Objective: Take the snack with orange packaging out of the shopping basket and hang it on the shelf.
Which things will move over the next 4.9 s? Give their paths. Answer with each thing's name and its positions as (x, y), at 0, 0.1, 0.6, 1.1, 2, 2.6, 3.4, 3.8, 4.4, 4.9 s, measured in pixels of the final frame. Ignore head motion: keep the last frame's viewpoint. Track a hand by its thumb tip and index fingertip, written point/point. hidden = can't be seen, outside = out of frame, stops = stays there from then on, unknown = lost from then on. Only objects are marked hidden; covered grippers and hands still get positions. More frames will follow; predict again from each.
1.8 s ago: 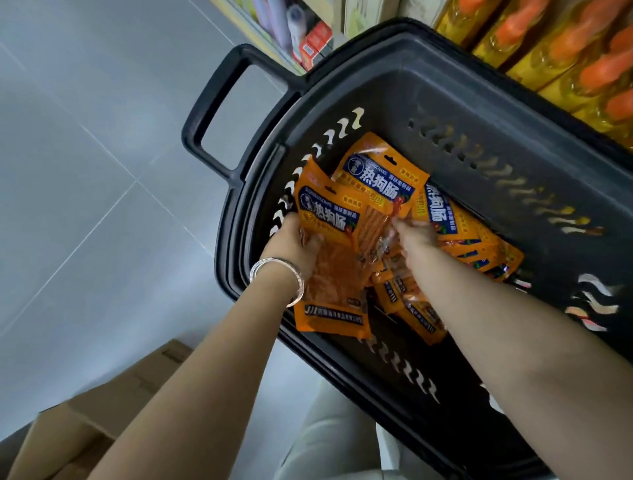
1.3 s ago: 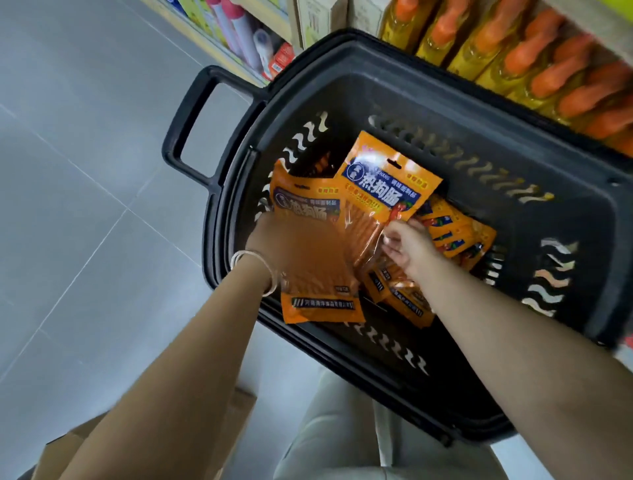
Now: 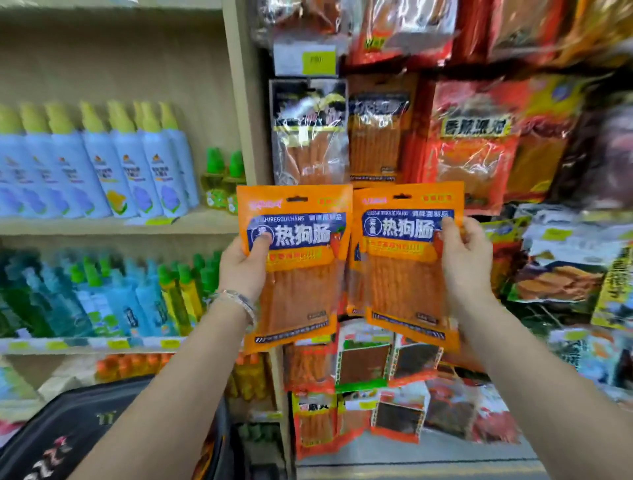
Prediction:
orange snack packet: (294, 265) (306, 241) (332, 176) (343, 171) (401, 140) (393, 136) (374, 128) (376, 137) stops
orange snack packet: (408, 262) (412, 227) (398, 146) (403, 144) (352, 187) hidden hidden hidden hidden hidden
left hand: (266, 233)/(273, 240) (275, 205)/(278, 211) (308, 134)/(310, 146) (317, 128)/(318, 141) (390, 102)/(371, 48) (386, 156)/(377, 111) (362, 172)/(362, 137) (369, 247)/(378, 234) outside outside
right hand: (445, 217)/(431, 225) (452, 178)/(441, 195) (441, 102)/(434, 110) (433, 94)/(427, 107) (431, 74)/(429, 81) (413, 127)/(436, 93) (397, 144)/(386, 125) (398, 216)/(392, 205) outside outside

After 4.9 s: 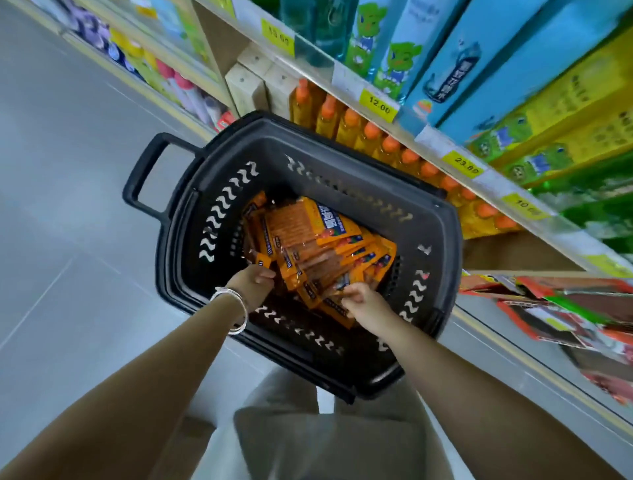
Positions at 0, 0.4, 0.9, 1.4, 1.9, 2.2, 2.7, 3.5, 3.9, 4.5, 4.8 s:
orange snack packet: (305, 226) (307, 228) (332, 238) (332, 289) (264, 256) (263, 265) (249, 246) (582, 382) outside hidden hidden
orange snack packet: hidden hidden hidden hidden (321, 238) (318, 236) (335, 246) outside hidden hidden hidden
left hand: (270, 281)/(276, 276) (272, 274)/(276, 270) (273, 264)/(277, 258) (297, 246)/(285, 248) (253, 251)/(247, 256) (249, 256)/(245, 257) (242, 258)/(238, 249) outside unknown
right hand: (340, 296)/(341, 290) (319, 242)/(315, 249) (342, 247)/(341, 249) (348, 274)/(352, 280) (340, 254)/(337, 255) (327, 247)/(327, 253) (328, 272)/(339, 263) outside unknown

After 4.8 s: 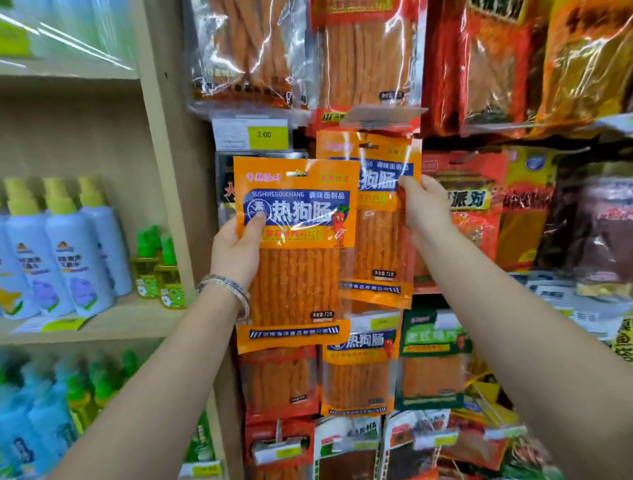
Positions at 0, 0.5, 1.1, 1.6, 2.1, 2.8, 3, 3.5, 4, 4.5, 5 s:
orange snack packet: (294, 253) (323, 249) (398, 221) (380, 216) (360, 207) (341, 212) stops
orange snack packet: (376, 218) (388, 212) (343, 281) (343, 281) hidden hidden hidden hidden hidden hidden hidden
left hand: (258, 209)/(268, 221) (283, 207)/(288, 219) (361, 169)/(334, 116) (362, 201)/(341, 148) (350, 249)/(340, 205) (343, 271)/(350, 243) (304, 397)/(316, 373) outside outside outside outside
right hand: (399, 180)/(393, 181) (400, 179)/(413, 172) (413, 152)/(408, 164) (400, 168)/(406, 176) (377, 230)/(378, 202) (373, 257)/(368, 237) (367, 352)/(366, 334) outside outside outside outside

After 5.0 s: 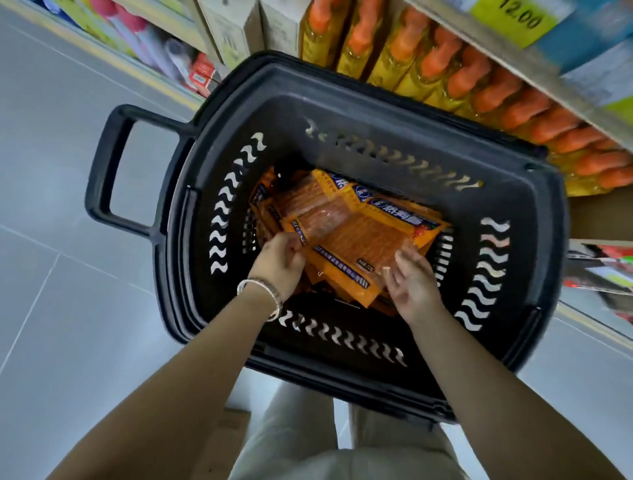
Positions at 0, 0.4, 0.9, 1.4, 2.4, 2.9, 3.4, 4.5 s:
orange snack packet: (368, 240) (318, 270) (309, 277) (326, 273) hidden hidden hidden hidden
orange snack packet: hidden (367, 225) (353, 227) (391, 232) outside hidden hidden hidden
left hand: (301, 248)/(299, 234) (317, 249)/(308, 240) (304, 256)/(293, 251) (324, 252)/(308, 243) unknown
right hand: (394, 253)/(397, 246) (372, 266)/(369, 264) (372, 243)/(370, 247) (411, 235)/(414, 234) unknown

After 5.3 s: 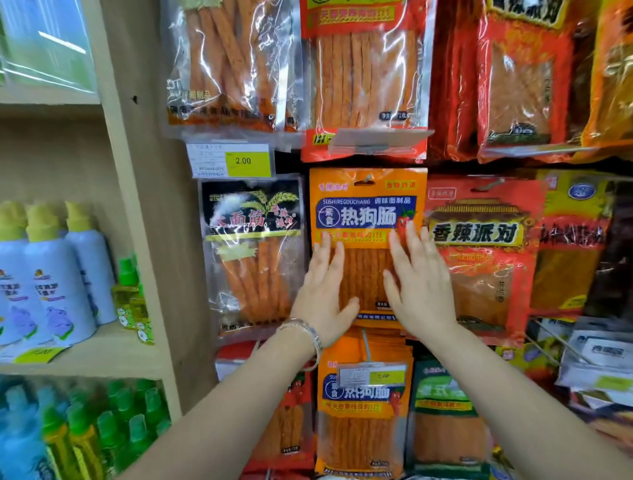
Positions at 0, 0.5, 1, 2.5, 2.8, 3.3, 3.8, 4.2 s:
orange snack packet: (366, 245) (350, 227) (340, 239) hidden hidden hidden hidden hidden
left hand: (358, 292)/(339, 236) (351, 272)/(333, 225) (333, 351)/(345, 325) outside outside outside outside outside
right hand: (388, 268)/(395, 231) (381, 244)/(373, 212) (380, 333)/(376, 305) outside outside outside outside outside

